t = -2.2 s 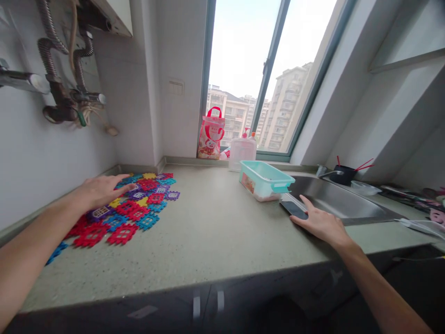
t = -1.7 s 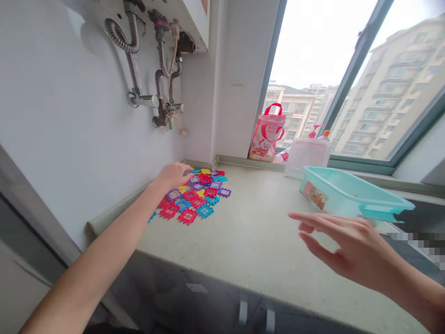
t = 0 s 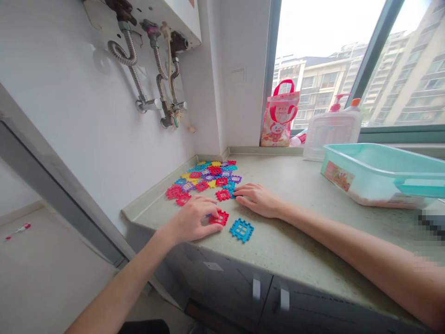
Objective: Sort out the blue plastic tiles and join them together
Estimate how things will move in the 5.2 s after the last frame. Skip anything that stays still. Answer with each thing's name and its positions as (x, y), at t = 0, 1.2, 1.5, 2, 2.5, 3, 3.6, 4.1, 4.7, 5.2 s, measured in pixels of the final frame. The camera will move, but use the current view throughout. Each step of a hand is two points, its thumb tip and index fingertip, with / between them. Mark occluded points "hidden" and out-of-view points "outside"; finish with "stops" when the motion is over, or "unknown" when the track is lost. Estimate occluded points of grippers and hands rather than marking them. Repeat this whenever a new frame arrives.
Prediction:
blue plastic window tile: (241, 230) (264, 226) (271, 205) stops
red plastic window tile: (219, 218) (193, 204) stops
blue plastic window tile: (234, 194) (250, 207) (263, 198) (268, 195) (274, 189) stops
red plastic window tile: (223, 195) (223, 195) (239, 195) (207, 198) stops
red plastic window tile: (222, 182) hidden hidden hidden (248, 185) (230, 191) (222, 198) stops
purple tile with white window: (236, 178) (236, 178) (236, 178) (236, 178) (236, 178) (236, 178) (236, 178) (233, 185) (232, 173) (246, 198)
light blue solid plastic tile: hidden hidden hidden hidden hidden hidden (223, 177) (224, 182) (222, 175) (249, 193)
blue plastic window tile: (230, 186) (230, 186) (251, 192) (264, 186) hidden hidden hidden hidden hidden hidden
left hand: (223, 228)/(223, 220) (246, 194)/(239, 188) (244, 202)/(243, 198) (232, 187)/(220, 188) (244, 208)/(249, 201) (241, 196)/(233, 192) (229, 179)/(224, 181) (233, 184)/(231, 179) (231, 179)/(229, 169) (243, 204)/(253, 185)
right hand: (236, 199)/(231, 199) (257, 226)/(255, 225) (258, 205)/(252, 201) (262, 188)/(258, 186) (259, 196)/(251, 192) (258, 196)/(256, 198) (259, 192)/(255, 188) (259, 193)/(255, 188) (259, 191)/(255, 181) (252, 203)/(247, 187)

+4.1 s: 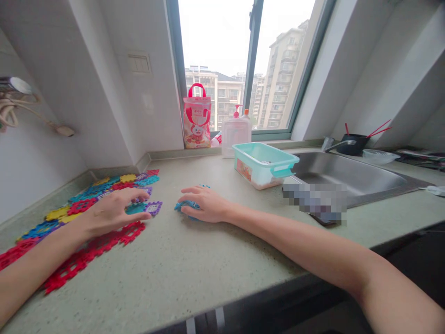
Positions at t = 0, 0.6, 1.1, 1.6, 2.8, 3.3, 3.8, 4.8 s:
purple tile with white window: (152, 208) (145, 195) (159, 230) (156, 206) (126, 196) stops
light blue solid plastic tile: (136, 208) (129, 201) (168, 217) (179, 202) (183, 204) stops
left hand: (150, 208)/(148, 200) (144, 203)/(140, 189) (159, 237)/(166, 210) (159, 213)/(162, 198) (175, 318)/(202, 264) unknown
right hand: (181, 211)/(178, 205) (182, 208)/(176, 198) (172, 229)/(165, 210) (181, 203)/(176, 202) outside/(98, 292) unknown

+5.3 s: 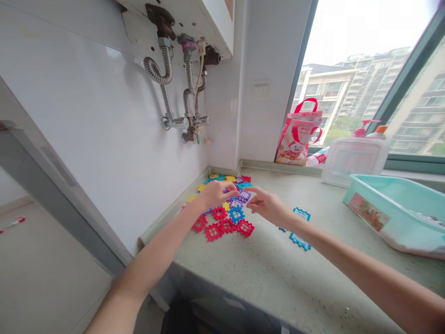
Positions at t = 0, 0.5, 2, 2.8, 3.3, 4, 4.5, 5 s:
blue plastic window tile: (236, 214) (229, 217) (275, 227) stops
left hand: (237, 193)/(235, 193) (210, 210)/(213, 205) (231, 201)/(235, 194) (240, 215)/(241, 203) (242, 220)/(239, 200) (208, 185)/(210, 185) (232, 195)/(224, 197) (212, 185)/(213, 185)
right hand: (252, 206)/(244, 193) (231, 227)/(230, 222) (263, 211)/(254, 203) (253, 208)/(242, 210) unknown

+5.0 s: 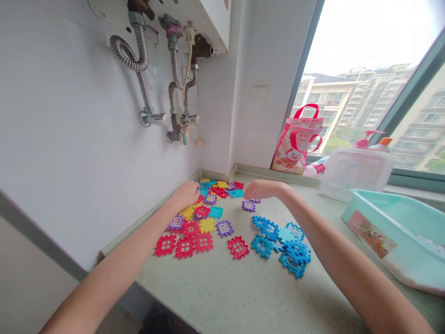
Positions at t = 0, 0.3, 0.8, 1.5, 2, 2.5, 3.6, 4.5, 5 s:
left hand: (200, 190)/(201, 190) (206, 202)/(211, 194) (212, 201)/(211, 192) (204, 188)/(203, 180) (200, 187)/(203, 184) (188, 179)/(194, 177) (203, 198)/(202, 186) (257, 217)/(253, 207) (235, 246)/(239, 232)
right hand: (249, 197)/(248, 200) (243, 194)/(235, 191) (234, 201)/(218, 196) (243, 192)/(238, 187) (251, 197)/(252, 198) (245, 225)/(246, 219) (309, 242)/(298, 233) (309, 247)/(297, 236) (275, 278)/(262, 244)

